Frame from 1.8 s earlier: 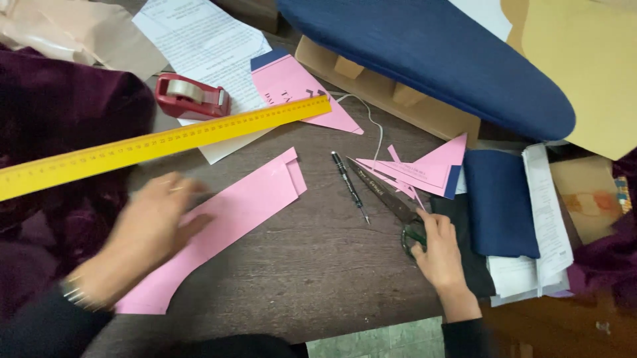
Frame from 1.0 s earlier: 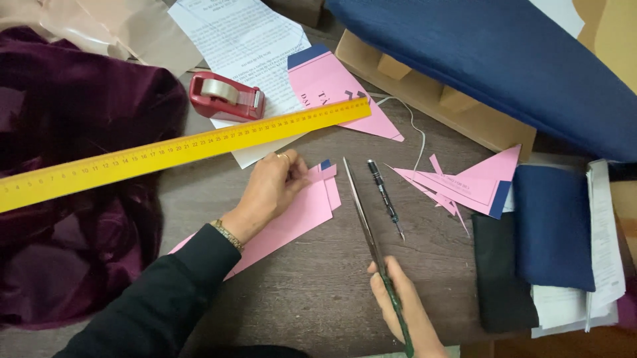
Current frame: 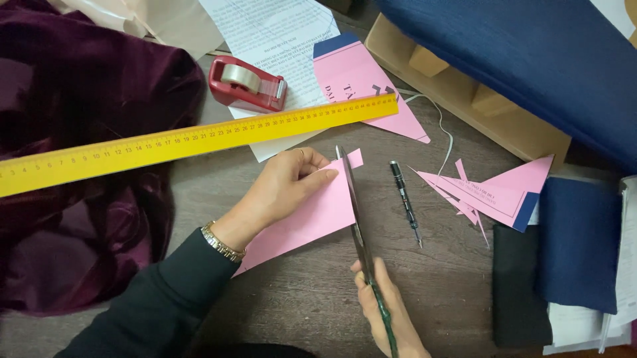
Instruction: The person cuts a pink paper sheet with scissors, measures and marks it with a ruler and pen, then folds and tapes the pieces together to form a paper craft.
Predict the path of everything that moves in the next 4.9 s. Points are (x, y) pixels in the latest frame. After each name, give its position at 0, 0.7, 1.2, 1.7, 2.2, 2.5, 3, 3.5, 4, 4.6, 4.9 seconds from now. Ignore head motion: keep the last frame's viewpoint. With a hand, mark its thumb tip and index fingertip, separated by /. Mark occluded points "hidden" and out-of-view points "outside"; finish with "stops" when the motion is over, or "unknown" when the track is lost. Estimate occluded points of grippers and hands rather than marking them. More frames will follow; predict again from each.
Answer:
large scissors with green handles: (366, 261) (362, 244) (363, 245) (364, 245) (364, 244) (363, 245) (365, 246) (466, 250) (500, 258) (483, 266) (473, 254)
long curved pink paper strip: (294, 225) (293, 230) (293, 231) (294, 228) (295, 229) (295, 228) (296, 230) (301, 236) (312, 244) (314, 241) (316, 240)
left hand: (333, 171)/(328, 175) (336, 174)/(333, 180) (337, 174)/(335, 182) (335, 172)/(333, 180) (336, 172)/(335, 182) (335, 172)/(332, 182) (338, 173)/(327, 188) (340, 186)/(342, 171) (342, 186)/(340, 186) (342, 182)/(337, 180) (343, 184)/(341, 174)
right hand: (361, 279)/(348, 273) (364, 275)/(347, 267) (365, 273)/(347, 268) (363, 270)/(347, 264) (359, 269)/(350, 270) (358, 269)/(352, 270) (359, 264)/(351, 268) (444, 253)/(453, 259) (470, 275)/(504, 265) (472, 299)/(493, 271) (468, 285)/(484, 259)

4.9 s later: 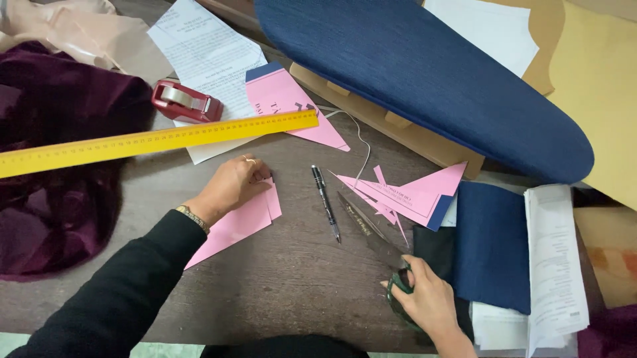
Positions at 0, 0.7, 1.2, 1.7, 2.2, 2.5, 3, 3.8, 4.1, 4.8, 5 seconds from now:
large scissors with green handles: (388, 254) (280, 208) stops
long curved pink paper strip: (229, 231) (235, 226) (235, 226) (186, 246) (171, 251) (164, 250) (156, 256) stops
pointed pink paper offcut with blue band: (422, 199) (432, 192) (417, 196) (417, 197) (360, 193) (379, 184) (321, 231) (302, 195) (305, 189) (331, 207) (328, 228)
left hand: (268, 187)/(266, 179) (281, 180)/(277, 174) (342, 226)/(346, 207) (195, 274)/(185, 241) (163, 286)/(150, 253) (159, 289)/(141, 248) (284, 230)/(294, 228) (255, 170)/(267, 153) (289, 209)/(292, 200) (281, 248)/(286, 244) (225, 236)/(229, 230)
right hand: (385, 283)/(404, 260) (406, 215)/(406, 191) (396, 220)/(401, 199) (415, 205)/(418, 202) (391, 199)/(386, 193) (404, 188)/(403, 190) (360, 257)/(351, 258) (301, 197)/(306, 206) (314, 194)/(312, 196) (337, 196)/(332, 199) (335, 210)/(330, 216)

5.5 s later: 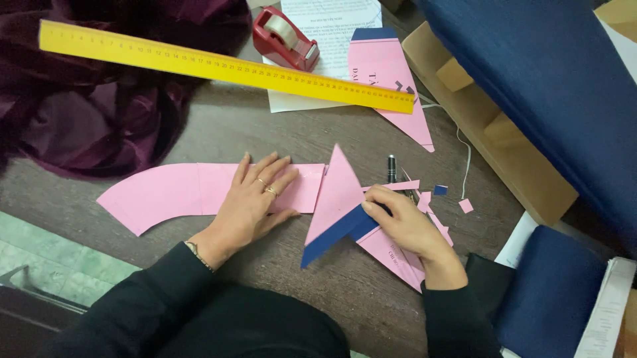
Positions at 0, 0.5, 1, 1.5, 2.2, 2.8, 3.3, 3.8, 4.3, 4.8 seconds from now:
long curved pink paper strip: (209, 190) (213, 188) (211, 190) (214, 189) (210, 190) (210, 194) (228, 202) (217, 135) (223, 133) (222, 132)
pointed pink paper offcut with blue band: (353, 221) (446, 224) (359, 226) (360, 224) (354, 223) (357, 222) (356, 225) (346, 229) (340, 229) (339, 228)
thin pink paper sliver: (388, 187) (415, 214) hidden hidden hidden hidden hidden (392, 198) stops
left hand: (296, 211)/(299, 173) (387, 196)/(389, 194) (294, 220)/(302, 182) (289, 214)/(294, 168) (293, 214)/(303, 165) (208, 202)/(187, 160) (200, 181)/(193, 180) (263, 149)/(276, 134) (304, 193)/(311, 185) (302, 190)/(314, 188)
right hand: (366, 204)/(361, 214) (459, 202)/(450, 217) (367, 208)/(362, 211) (371, 204)/(365, 211) (367, 203)/(363, 213) (367, 201)/(371, 216) (364, 206)/(372, 221) (359, 212)/(354, 219) (355, 213)/(352, 222) (354, 215)/(353, 223)

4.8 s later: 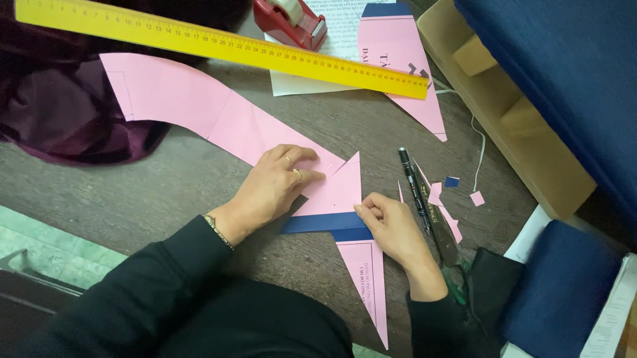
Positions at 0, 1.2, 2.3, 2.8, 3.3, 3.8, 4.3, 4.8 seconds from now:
left hand: (306, 181)/(319, 180) (313, 181)/(322, 180) (317, 187)/(320, 178) (318, 189)/(325, 176) (316, 190)/(334, 173) (318, 189)/(335, 173) (318, 188)/(334, 173) (319, 190)/(322, 175)
right hand: (360, 208)/(358, 217) (360, 208)/(358, 218) (363, 202)/(361, 212) (365, 202)/(361, 211) (364, 203)/(361, 211) (362, 203)/(362, 212) (359, 185)/(346, 174) (344, 186)/(334, 176)

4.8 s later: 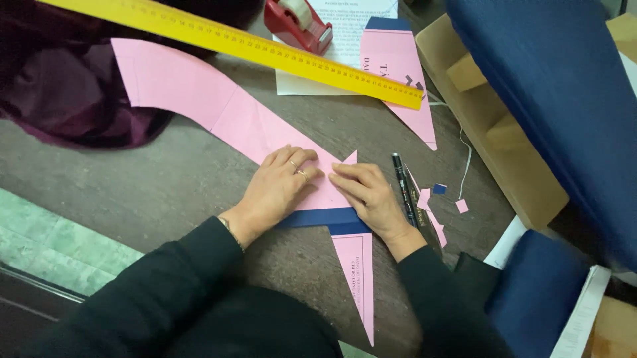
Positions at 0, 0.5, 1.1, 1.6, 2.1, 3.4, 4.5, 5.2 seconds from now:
long curved pink paper strip: (227, 112) (235, 116) (250, 126) (250, 126) (259, 128) (249, 116) stops
pointed pink paper offcut with blue band: (340, 217) (345, 219) (344, 220) (346, 222) (356, 222) (352, 214) stops
red tape dispenser: (298, 23) (298, 23) (298, 23) (298, 23) (298, 23) (305, 6) outside (298, 3)
left hand: (314, 189)/(318, 175) (320, 208)/(312, 185) (314, 216)/(319, 190) (320, 190)/(321, 179) (335, 209)/(338, 182) (336, 205)/(334, 183) (337, 204)/(335, 190) (338, 203)/(337, 188)
right hand: (339, 186)/(330, 175) (345, 190)/(333, 179) (343, 189)/(331, 178) (344, 193)/(333, 181) (349, 191)/(341, 177) (322, 15)/(335, 6) (321, 29)/(323, 30) (329, 29)/(335, 37)

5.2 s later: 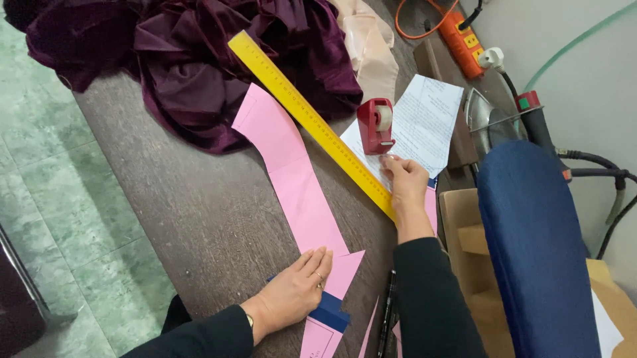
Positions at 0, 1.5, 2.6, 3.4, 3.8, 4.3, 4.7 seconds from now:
long curved pink paper strip: (292, 175) (277, 169) stops
pointed pink paper offcut with blue band: (329, 303) (312, 289) (309, 284) stops
piece of clear tape: (384, 162) (352, 271) (340, 260) stops
left hand: (321, 286)/(325, 273) (298, 282)/(315, 270) (299, 255)/(317, 264) stops
right hand: (383, 156)/(384, 163) (339, 281)/(350, 281) (340, 276)/(344, 272) (343, 272)/(346, 270) (338, 270)/(341, 267) stops

